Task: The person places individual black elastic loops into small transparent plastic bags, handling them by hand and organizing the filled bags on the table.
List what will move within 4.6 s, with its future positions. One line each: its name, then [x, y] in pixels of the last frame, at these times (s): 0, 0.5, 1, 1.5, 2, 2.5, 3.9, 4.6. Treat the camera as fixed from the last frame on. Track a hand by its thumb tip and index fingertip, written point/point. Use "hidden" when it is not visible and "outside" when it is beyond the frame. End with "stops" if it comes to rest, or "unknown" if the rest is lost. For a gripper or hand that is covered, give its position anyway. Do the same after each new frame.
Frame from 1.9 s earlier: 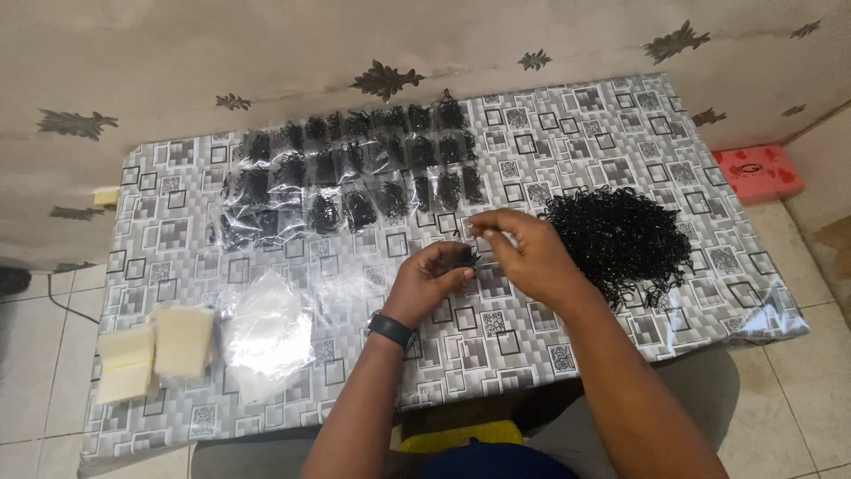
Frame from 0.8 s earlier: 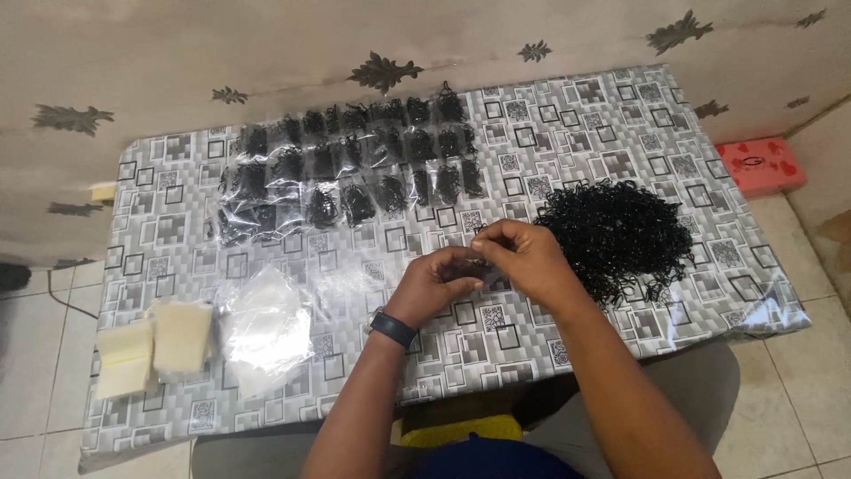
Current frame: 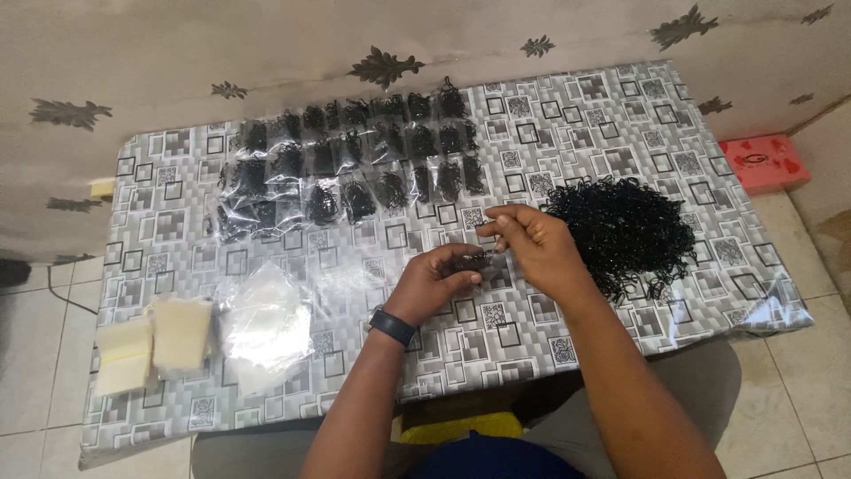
small clear plastic bag of black loops: [467, 263] [452, 255] [464, 265] [471, 265] [467, 264] [437, 248] [463, 266] [457, 263]
left hand: [480, 277]/[479, 248] [463, 259]/[459, 248] [479, 278]/[473, 250] [481, 281]/[478, 251] [479, 277]/[476, 251] [454, 251]/[444, 231] [474, 282]/[473, 229] [472, 279]/[465, 229]
right hand: [502, 221]/[484, 216] [521, 253]/[509, 249] [533, 244]/[530, 235] [487, 244]/[479, 242] [521, 240]/[509, 227] [447, 332]/[447, 323] [492, 241]/[476, 234] [516, 239]/[499, 214]

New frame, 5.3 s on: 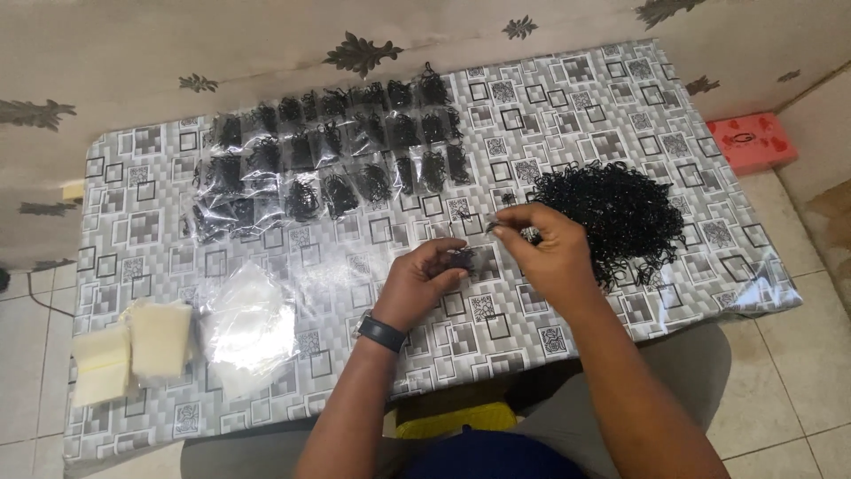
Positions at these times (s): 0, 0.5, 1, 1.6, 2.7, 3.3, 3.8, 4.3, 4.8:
small clear plastic bag of black loops: [455, 262] [455, 259] [458, 262] [434, 252] [446, 252] [452, 259] [445, 253] [450, 254] [450, 258]
left hand: [468, 274]/[466, 240] [466, 274]/[462, 239] [468, 274]/[465, 235] [445, 254]/[444, 244] [459, 271]/[449, 234] [461, 277]/[458, 241] [457, 270]/[447, 233] [461, 274]/[453, 235] [462, 275]/[455, 237]
right hand: [492, 233]/[492, 217] [479, 242]/[466, 240] [488, 246]/[461, 230] [488, 262]/[471, 249] [520, 243]/[519, 227] [479, 236]/[475, 224] [503, 242]/[501, 218] [495, 239]/[491, 230] [468, 238]/[457, 226]

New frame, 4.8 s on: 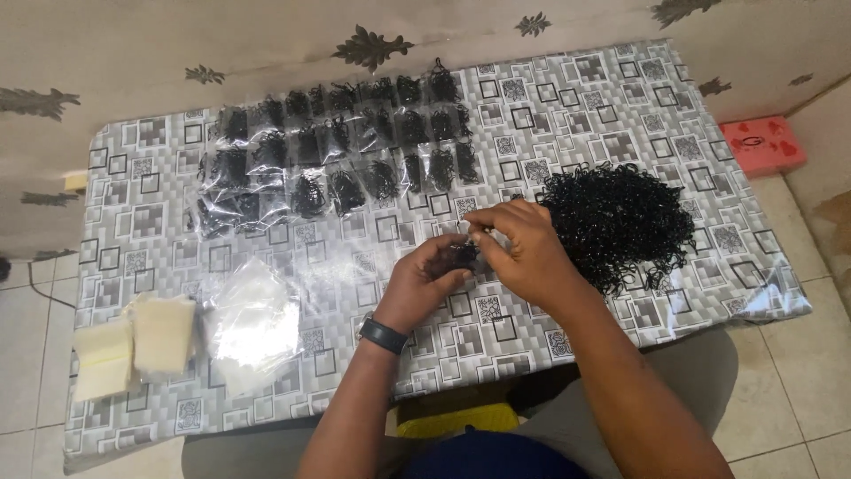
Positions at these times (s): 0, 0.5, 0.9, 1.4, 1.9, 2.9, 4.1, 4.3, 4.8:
small clear plastic bag of black loops: [459, 257] [458, 251] [458, 249] [462, 253] [455, 252] [393, 172] [401, 179] stops
left hand: [471, 274]/[464, 236] [467, 270]/[461, 230] [463, 268]/[459, 238] [470, 270]/[466, 243] [465, 268]/[454, 227] [398, 171]/[382, 157] [413, 303]/[405, 268] [413, 300]/[403, 266] [294, 325]/[275, 299]
right hand: [479, 237]/[468, 225] [478, 252]/[474, 219] [464, 265]/[460, 262] [477, 239]/[473, 242] [470, 245]/[457, 243] [465, 267]/[456, 248] [475, 256]/[487, 208] [420, 281]/[414, 243] [554, 220]/[574, 191]

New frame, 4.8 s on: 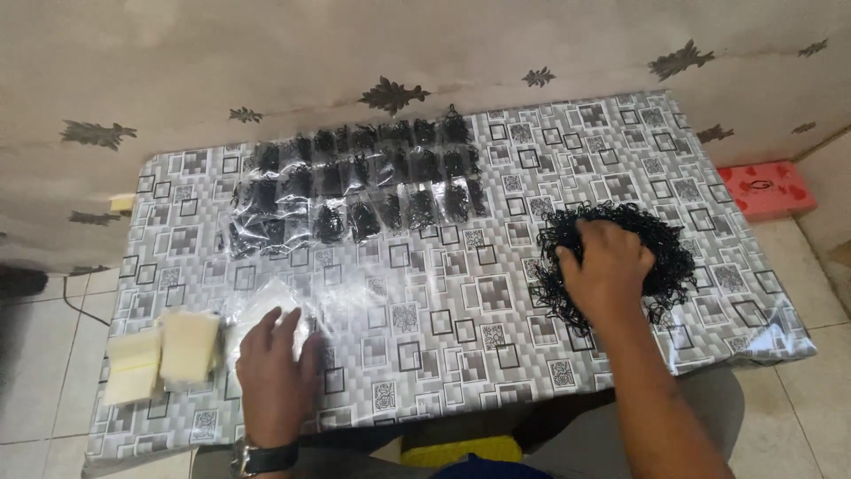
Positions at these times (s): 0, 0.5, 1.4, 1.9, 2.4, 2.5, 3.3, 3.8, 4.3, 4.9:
small clear plastic bag: hidden [277, 323] [288, 315] [346, 321] [362, 321] [363, 323] [363, 325] [364, 325] [365, 325] [369, 318]
pile of black elastic loops: [617, 263] [608, 262] [606, 258] [584, 264] stops
left hand: [314, 338]/[298, 313] [295, 337]/[286, 322] [292, 316]/[277, 295] [350, 326]/[337, 303] [367, 326]/[357, 305] [367, 326]/[358, 306] [366, 328]/[357, 308] [368, 328]/[360, 308] [369, 328]/[362, 308] [371, 318]/[364, 300]
right hand: [561, 250]/[581, 223] [567, 255]/[565, 238] [517, 247]/[526, 223] [600, 234]/[624, 216] [675, 236]/[702, 236] [683, 242]/[691, 247] [621, 252]/[616, 225] [613, 239]/[616, 227] [620, 224]/[621, 203] [650, 272]/[650, 261]

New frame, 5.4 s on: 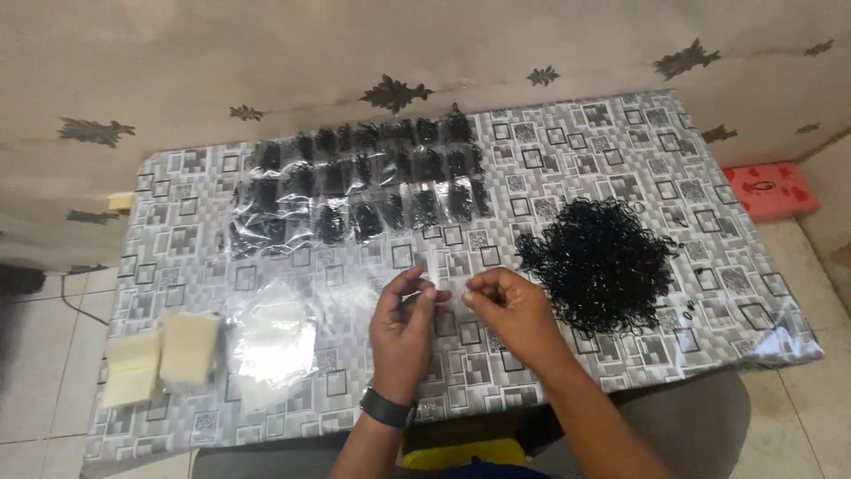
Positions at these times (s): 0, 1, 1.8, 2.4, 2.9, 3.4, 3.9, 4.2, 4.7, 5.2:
small clear plastic bag: [444, 290] [454, 299] [470, 306] [441, 287] [450, 288] stops
left hand: [430, 293]/[423, 270] [451, 313]/[443, 276] [480, 330]/[475, 273] [463, 295]/[439, 256] [467, 300]/[443, 259] [470, 304]/[447, 261] [468, 299]/[441, 260] [467, 300]/[439, 261] [471, 304]/[442, 262] [473, 304]/[446, 263]
right hand: [467, 299]/[467, 289] [479, 302]/[474, 297] [485, 318]/[463, 291] [564, 285]/[566, 267] [506, 272]/[502, 267] [480, 271]/[473, 269] [506, 294]/[500, 272] [559, 274]/[562, 258] [511, 266]/[508, 257] [498, 263]/[485, 254]

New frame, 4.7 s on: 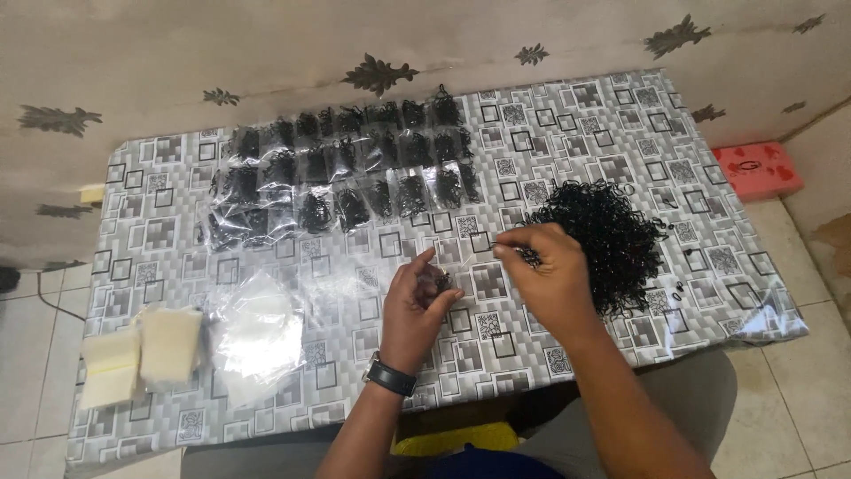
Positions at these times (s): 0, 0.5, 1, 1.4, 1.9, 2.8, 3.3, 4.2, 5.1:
small clear plastic bag: [435, 282] [437, 281] [435, 280] [413, 275] [427, 279] [449, 286] [449, 290] [439, 286] [451, 290]
left hand: [459, 292]/[429, 251] [461, 292]/[433, 251] [457, 295]/[426, 249] [423, 279]/[394, 242] [442, 290]/[415, 249] [464, 308]/[441, 255] [462, 309]/[446, 261] [455, 296]/[443, 266] [464, 308]/[458, 273]
right hand: [498, 253]/[496, 244] [485, 250]/[472, 241] [476, 287]/[470, 273] [427, 322]/[427, 310] [545, 268]/[548, 260] [477, 270]/[467, 258] [479, 258]/[454, 252] [530, 268]/[533, 254] [476, 272]/[469, 271]

